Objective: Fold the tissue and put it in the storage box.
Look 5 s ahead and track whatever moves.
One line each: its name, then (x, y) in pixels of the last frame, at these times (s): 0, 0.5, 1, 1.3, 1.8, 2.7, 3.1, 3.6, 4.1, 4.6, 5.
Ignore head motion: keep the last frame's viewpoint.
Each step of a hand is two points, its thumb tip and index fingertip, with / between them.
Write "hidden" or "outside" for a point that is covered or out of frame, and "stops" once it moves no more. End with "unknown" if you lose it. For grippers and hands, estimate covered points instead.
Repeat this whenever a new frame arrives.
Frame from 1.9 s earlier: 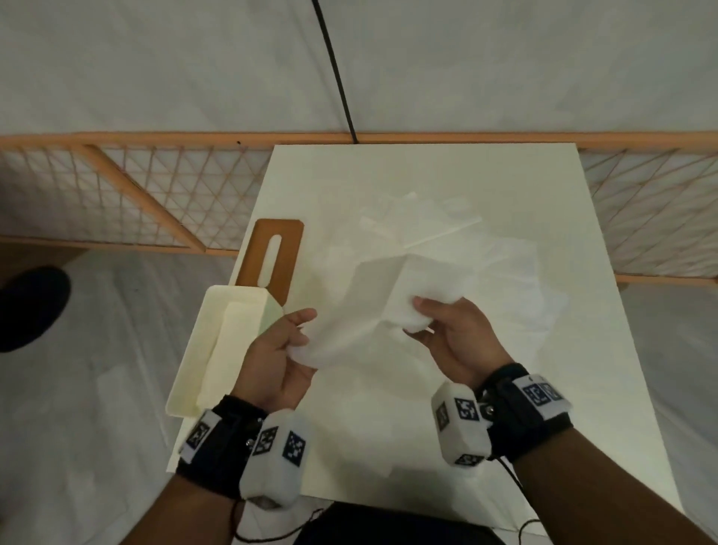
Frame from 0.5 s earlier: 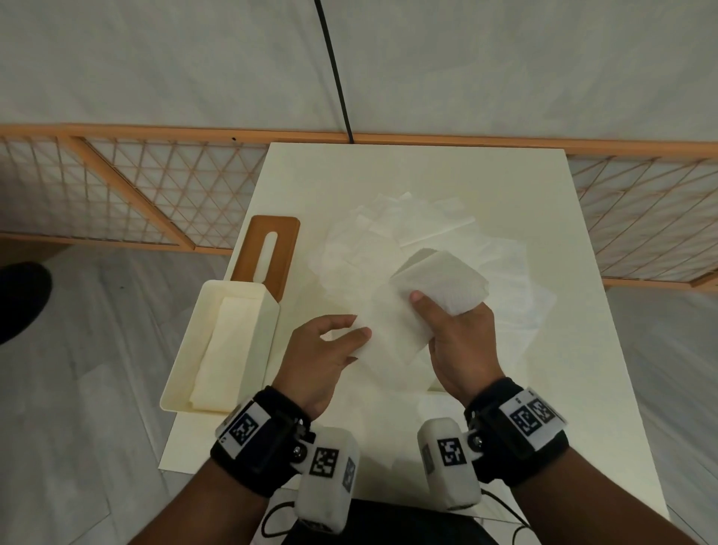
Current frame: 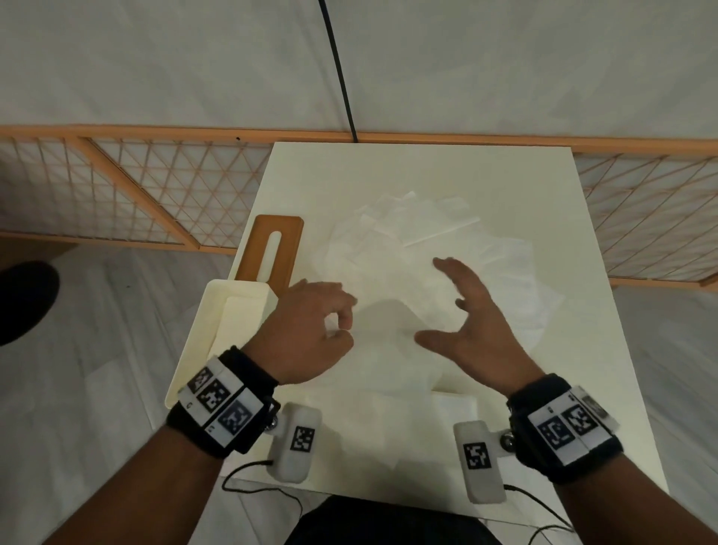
white tissue sheet: (381, 343) (374, 356) (445, 354) (463, 352) (489, 355) (473, 338) (410, 346) (405, 422) stops
white tissue sheet: hidden (364, 402) (364, 402) (382, 375) (383, 356) (372, 337) (372, 337) (372, 337) (372, 337) (372, 337) (375, 329)
left hand: (349, 336)/(347, 334) (337, 315)/(338, 314) (335, 372)/(325, 348) (334, 364)/(324, 343) (336, 319)/(348, 309) (365, 296)/(356, 268) (360, 317)/(351, 307) (361, 396)/(365, 391) (361, 400)/(362, 396) (340, 318)/(315, 299) (335, 308)/(325, 284)
right hand: (415, 336)/(431, 264) (414, 343)/(407, 353) (486, 336)/(475, 343) (506, 340)/(495, 348) (528, 349)/(516, 352) (507, 332)/(501, 339) (451, 330)/(449, 317) (455, 414)/(450, 398) (459, 409)/(455, 396) (431, 366)/(440, 351) (412, 345)/(430, 314)

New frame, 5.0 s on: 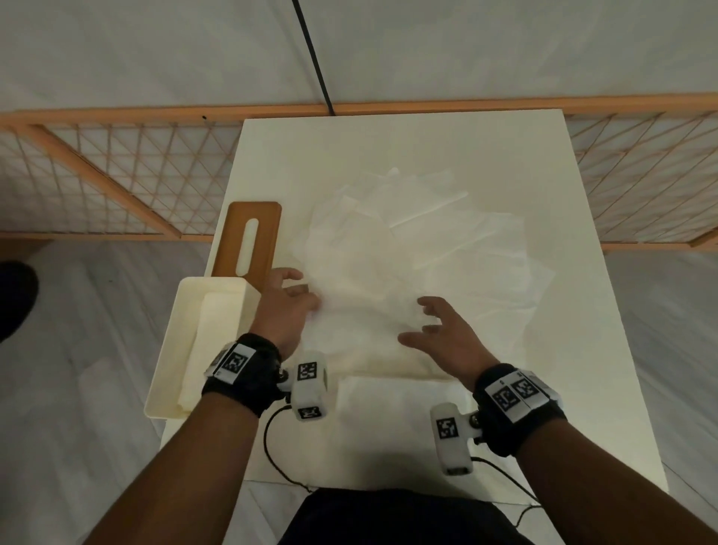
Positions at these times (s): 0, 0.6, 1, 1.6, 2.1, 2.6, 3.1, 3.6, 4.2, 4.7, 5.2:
white tissue sheet: (359, 320) (355, 293) (349, 320) (377, 359) (399, 414) stops
white tissue sheet: hidden hidden hidden hidden hidden hidden (370, 275) (386, 280) (382, 267) (381, 268) (354, 248)
left hand: (315, 301)/(304, 276) (301, 309)/(303, 288) (336, 313)/(336, 310) (314, 324)/(317, 321) (344, 399)/(350, 391) (350, 395)/(345, 383) (351, 323)/(348, 307) (355, 286)/(355, 286) (358, 221)/(351, 225) (351, 221)/(344, 224) (327, 166)/(336, 169)
right hand: (399, 335)/(416, 301) (391, 311)/(401, 275) (350, 341)/(349, 291) (438, 336)/(443, 321) (457, 402)/(454, 396) (454, 402)/(457, 398) (448, 384)/(455, 378) (452, 360)/(458, 359) (436, 332)/(441, 333) (433, 340)/(439, 342) (433, 263)/(425, 251)

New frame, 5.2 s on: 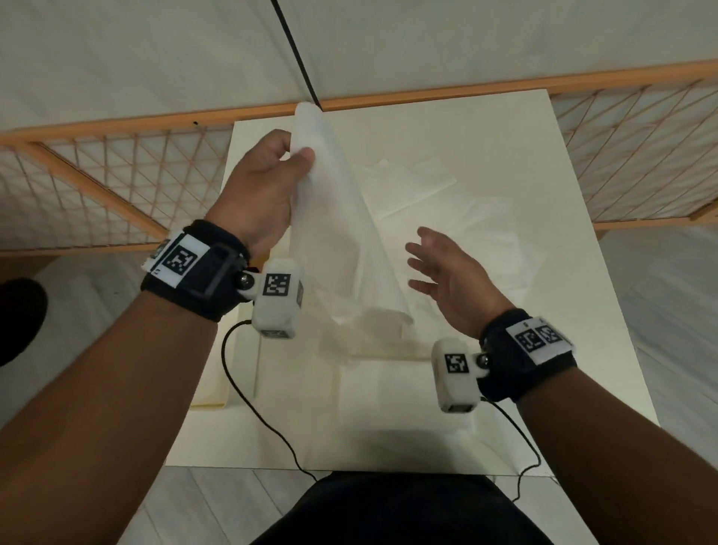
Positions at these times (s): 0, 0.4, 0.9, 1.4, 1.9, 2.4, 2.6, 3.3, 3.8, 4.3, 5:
white tissue sheet: (340, 230) (336, 319) (358, 295) (364, 309) (375, 344) (395, 410) stops
white tissue sheet: hidden hidden hidden hidden hidden hidden hidden (360, 273) (341, 291) (339, 313) (375, 304)
left hand: (308, 152)/(317, 155) (352, 245)/(357, 243) (284, 264)/(325, 261) (298, 294)/(314, 279) (323, 315)/(326, 302) (348, 388)/(351, 375) (346, 383)/(348, 373) (335, 308)/(333, 308) (320, 298)/(310, 307) (258, 291)/(254, 285) (311, 295)/(316, 278)
right hand: (419, 242)/(413, 233) (372, 282)/(350, 210) (406, 267)/(399, 243) (430, 280)/(416, 262) (447, 309)/(442, 300) (452, 395)/(448, 379) (454, 392)/(446, 378) (454, 364)/(455, 355) (387, 342)/(383, 257) (394, 333)/(384, 276) (413, 291)/(403, 266)

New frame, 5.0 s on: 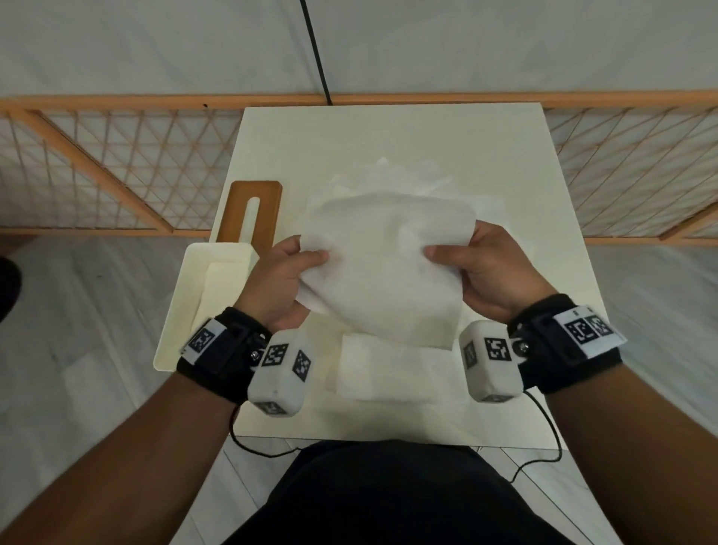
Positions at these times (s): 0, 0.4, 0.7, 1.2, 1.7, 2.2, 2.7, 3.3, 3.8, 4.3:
white tissue sheet: (387, 267) (386, 277) (401, 254) (397, 303) (399, 369) stops
white tissue sheet: hidden hidden hidden hidden hidden hidden (359, 233) (377, 226) (346, 214) (374, 276)
left hand: (328, 255)/(331, 243) (323, 258)/(335, 241) (322, 251)/(338, 235) (340, 294)/(339, 274) (351, 356)/(352, 346) (348, 354)/(348, 349) (344, 236)/(323, 225) (348, 208)/(348, 207) (312, 222)/(326, 182) (323, 270)/(334, 254)
right hand: (427, 252)/(418, 230) (438, 271)/(422, 250) (460, 249)/(453, 241) (457, 295)/(454, 280) (453, 357)/(446, 343) (456, 349)/(449, 337) (438, 320)/(439, 310) (445, 309)/(447, 305) (409, 214)/(368, 237) (420, 272)/(411, 248)

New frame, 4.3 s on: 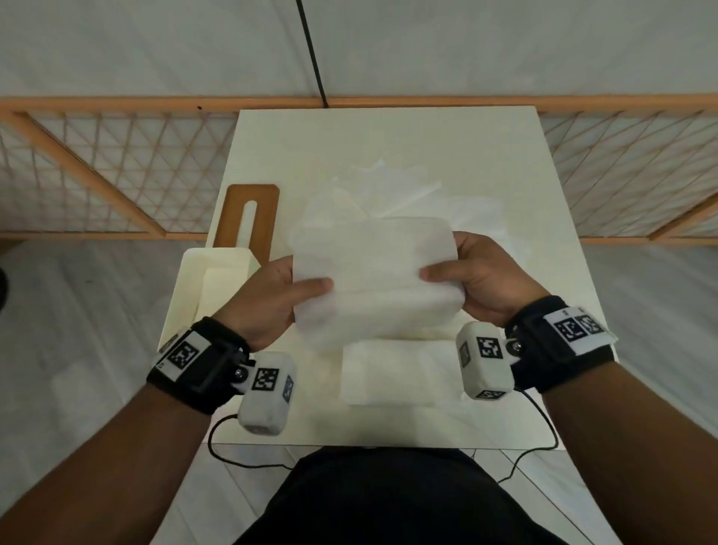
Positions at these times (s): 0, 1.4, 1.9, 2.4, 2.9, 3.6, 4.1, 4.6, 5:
white tissue sheet: (377, 281) (402, 374) stops
white tissue sheet: hidden hidden hidden (344, 235) (344, 235) (353, 209) (313, 229) (338, 235) (358, 246)
left hand: (327, 276)/(337, 259) (345, 360)/(352, 340) (351, 366)/(355, 349) (347, 312)/(340, 306) (368, 250)/(343, 241) (326, 226)/(327, 196) (283, 198)/(300, 176) (283, 194)/(274, 154) (300, 249)/(304, 236)
right hand: (423, 277)/(414, 253) (452, 365)/(438, 335) (458, 358)/(451, 338) (450, 335)/(448, 318) (455, 322)/(456, 314) (405, 300)/(409, 296) (397, 318)/(401, 316) (403, 223)/(359, 240) (405, 254)/(399, 220)

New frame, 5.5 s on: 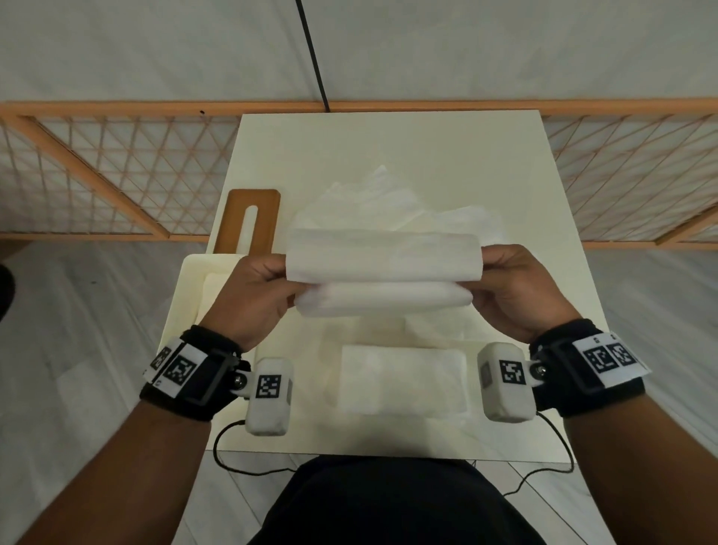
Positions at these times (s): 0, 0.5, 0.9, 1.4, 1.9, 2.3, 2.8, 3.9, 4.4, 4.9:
white tissue sheet: (384, 273) (395, 332) (402, 380) hidden hidden hidden hidden hidden hidden hidden
stack of folded white tissues: (403, 383) (403, 383) (403, 383) (404, 380) (405, 380) (398, 370) (395, 304) (365, 286) (384, 319) (379, 339)
left hand: (311, 278)/(325, 258) (318, 299)/(341, 314) (354, 368)/(355, 361) (356, 370)/(344, 375) (352, 372)/(344, 376) (389, 376)/(385, 298) (388, 324)/(383, 295) (349, 294)/(340, 253) (340, 341)/(335, 304) (338, 354)/(335, 332)
right hand: (454, 279)/(443, 261) (459, 288)/(440, 307) (448, 378)/(441, 357) (438, 381)/(464, 368) (432, 383)/(460, 360) (418, 363)/(412, 301) (403, 340)/(406, 283) (408, 311)/(418, 292) (421, 318)/(428, 283) (416, 354)/(424, 341)

